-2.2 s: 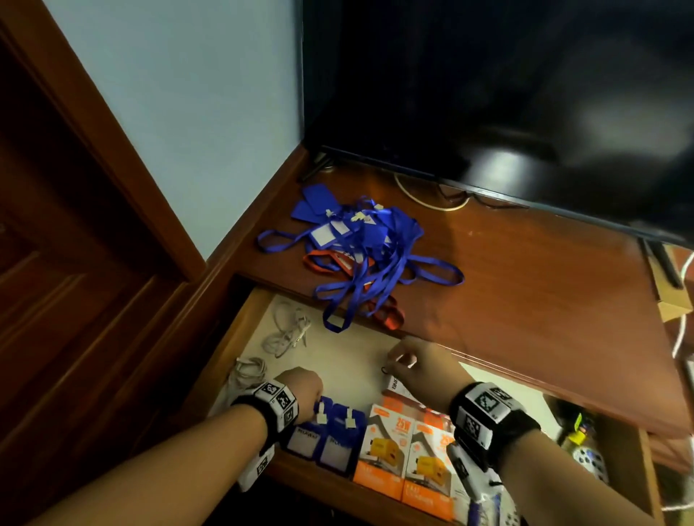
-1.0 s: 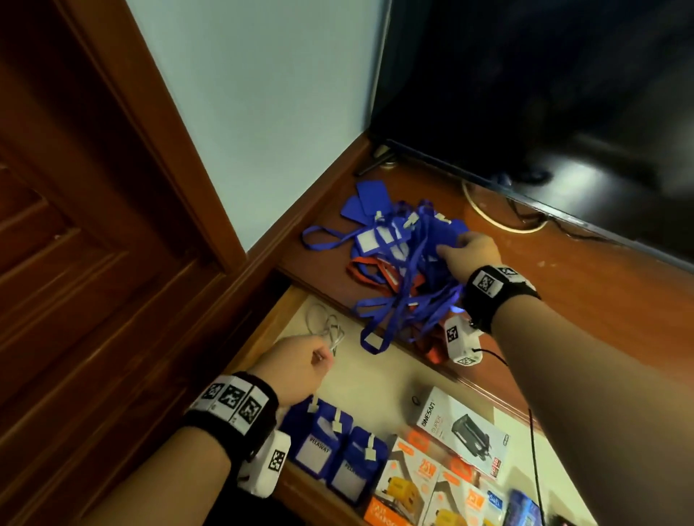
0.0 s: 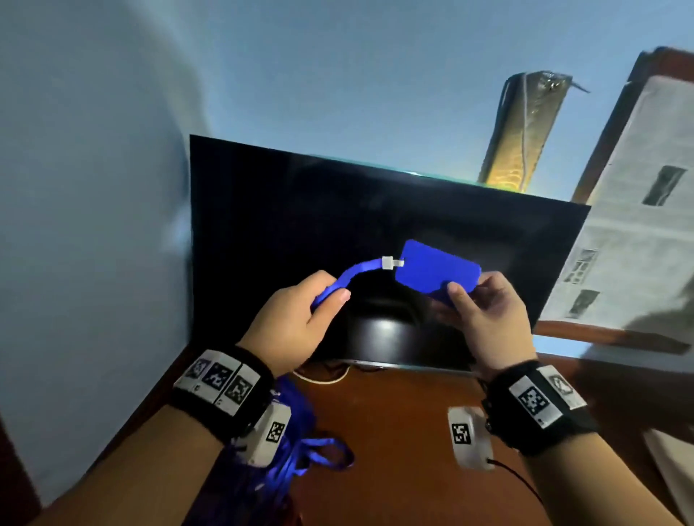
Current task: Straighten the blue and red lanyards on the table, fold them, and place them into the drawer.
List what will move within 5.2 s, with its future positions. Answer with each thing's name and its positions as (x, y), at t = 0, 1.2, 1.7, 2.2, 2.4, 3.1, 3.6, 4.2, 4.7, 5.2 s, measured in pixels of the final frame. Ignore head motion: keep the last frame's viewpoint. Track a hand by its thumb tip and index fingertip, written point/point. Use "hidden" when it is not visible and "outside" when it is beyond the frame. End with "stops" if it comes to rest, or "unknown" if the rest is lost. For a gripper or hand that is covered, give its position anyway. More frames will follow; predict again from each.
blue lanyard with badge holder: (436, 271) (366, 356) (330, 454) (316, 477) (312, 490) outside outside stops
blue lanyard with badge holder: (211, 440) (211, 440) (211, 440) (211, 440) (211, 440) (211, 440) (211, 440) (211, 440) (217, 436) (294, 322)
left hand: (345, 292)/(338, 304) (343, 315)/(328, 329) (333, 390)/(318, 395) (293, 482)/(305, 465) (275, 482)/(297, 484) outside outside (193, 504)/outside (185, 478)/(177, 494) (289, 364)/(267, 313)
right hand: (453, 286)/(459, 287) (394, 370)/(414, 371) (353, 454)/(361, 441) (330, 504)/(337, 494) (315, 518)/(318, 516) (277, 523)/(281, 501) (302, 503)/(302, 485) (223, 447)/(214, 435) (223, 420)/(225, 415) (318, 334)/(299, 321)

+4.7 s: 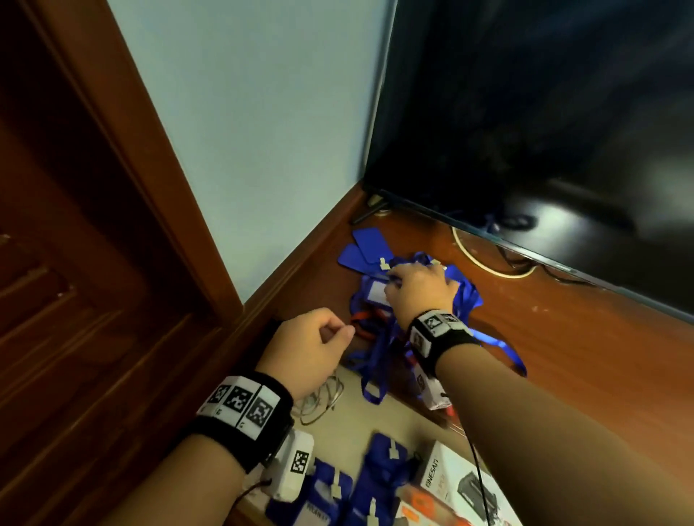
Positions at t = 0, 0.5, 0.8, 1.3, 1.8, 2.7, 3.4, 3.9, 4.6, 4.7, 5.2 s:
blue lanyard with badge holder: (378, 292) (610, 180) outside outside outside (563, 420) (483, 407) (369, 457) (361, 445) (365, 445) (366, 454)
blue lanyard with badge holder: (464, 294) (464, 294) (464, 294) (464, 294) (464, 294) (464, 294) (464, 294) (464, 294) (457, 283) (454, 283) (495, 277)
left hand: (352, 327)/(343, 338) (527, 250)/(509, 158) outside unknown
right hand: (389, 280)/(389, 274) (665, 219)/(641, 181) outside outside outside (582, 411)/(586, 408) (495, 403)/(491, 418) (438, 471)/(445, 478) (467, 292)/(469, 276) (460, 294)/(464, 277) (508, 284)/(511, 286)

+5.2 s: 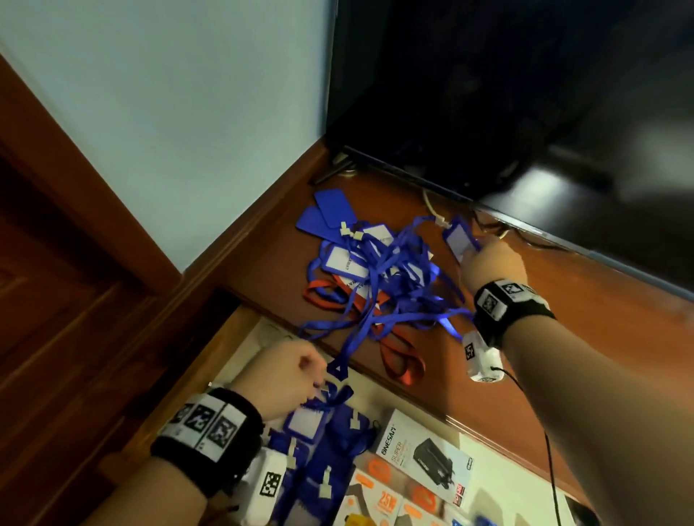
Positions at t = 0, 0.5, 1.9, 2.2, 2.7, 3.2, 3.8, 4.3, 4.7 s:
blue lanyard with badge holder: (461, 241) outside outside outside (409, 434) (350, 421) (321, 409) (314, 409) (305, 412)
left hand: (314, 363)/(326, 370) (508, 205)/(526, 77) (623, 177)/(543, 221) (558, 375)/(498, 388) (382, 374)/(399, 374) (323, 358)/(358, 375) (324, 382)/(319, 382) (318, 378)/(307, 380) (270, 342)/(259, 369)
right hand: (473, 248)/(477, 251) outside outside/(674, 341) (624, 333)/(629, 354) (432, 430)/(427, 415) (365, 421)/(349, 448) (385, 444)/(384, 452) (414, 307)/(412, 304) (358, 274)/(359, 261)

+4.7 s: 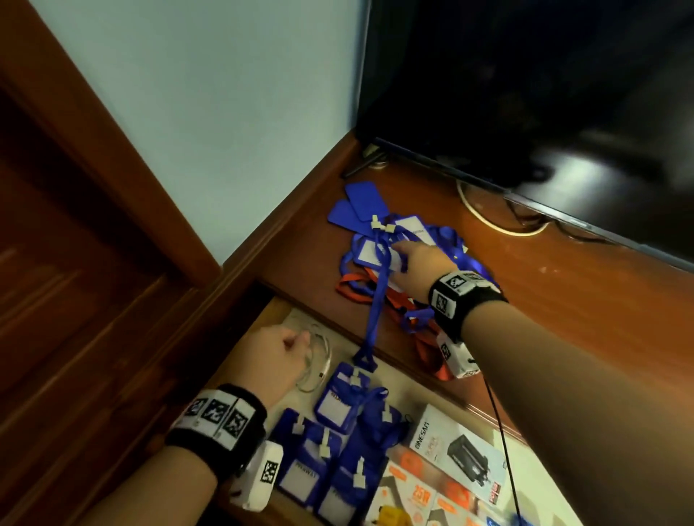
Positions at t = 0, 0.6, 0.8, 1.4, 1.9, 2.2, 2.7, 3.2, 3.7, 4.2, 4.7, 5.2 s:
blue lanyard with badge holder: (376, 255) (470, 249) (526, 209) hidden outside outside outside hidden hidden hidden outside outside
left hand: (306, 334)/(296, 360) (353, 251)/(354, 256) (428, 233)/(445, 168) outside outside outside unknown
right hand: (392, 268)/(393, 254) (468, 258)/(458, 249) (539, 227)/(535, 221) unknown

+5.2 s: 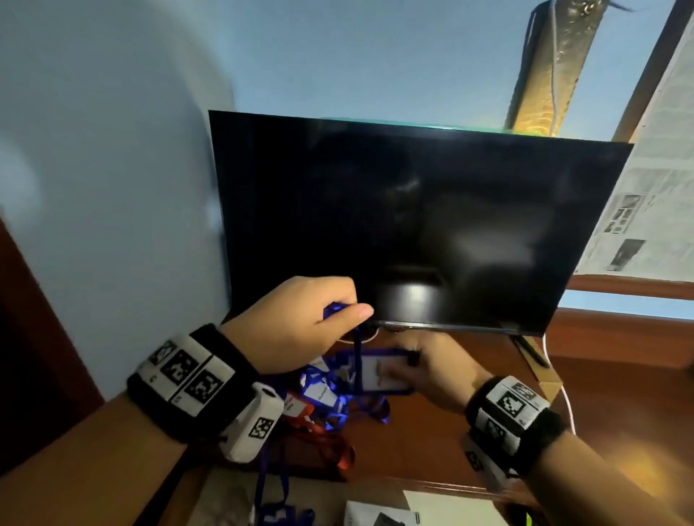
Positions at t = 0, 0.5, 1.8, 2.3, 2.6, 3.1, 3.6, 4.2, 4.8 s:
blue lanyard with badge holder: (374, 371) (364, 384) outside outside outside stops
blue lanyard with badge holder: (321, 394) (321, 394) (321, 394) (321, 394) (321, 394) (324, 390) (334, 390) (341, 302) (382, 274)
left hand: (368, 305)/(342, 326) (342, 404)/(326, 417) (279, 521)/(284, 516) outside/(275, 505) (260, 522)/(266, 509) (261, 439)/(261, 446) (282, 418)/(282, 423) (311, 336)/(297, 300) (370, 217)/(382, 225)
right hand: (382, 368)/(384, 364) (372, 383)/(383, 391) outside (348, 423)/(347, 424) (324, 391)/(325, 381) (334, 404)/(339, 393) (339, 408)/(348, 390) (354, 303)/(354, 303) (388, 285)/(395, 278)

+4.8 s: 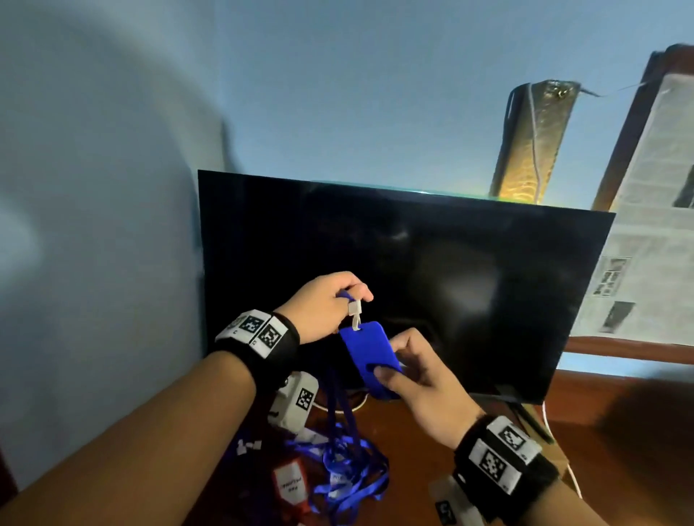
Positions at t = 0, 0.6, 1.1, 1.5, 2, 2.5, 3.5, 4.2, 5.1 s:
blue lanyard with badge holder: (371, 358) (414, 359) (402, 357) (357, 375) (414, 352) (397, 355) outside outside outside
left hand: (359, 289)/(371, 298) (326, 308)/(324, 309) (376, 306)/(364, 314) (361, 302)/(341, 310) (365, 379)/(345, 394) (324, 392)/(313, 426) outside/(295, 507) outside outside
right hand: (378, 370)/(385, 362) (398, 351)/(407, 351) (401, 352)/(402, 343) (376, 378)/(370, 365) (415, 358)/(422, 350) (409, 365)/(416, 363) outside outside (287, 480)/(304, 468)

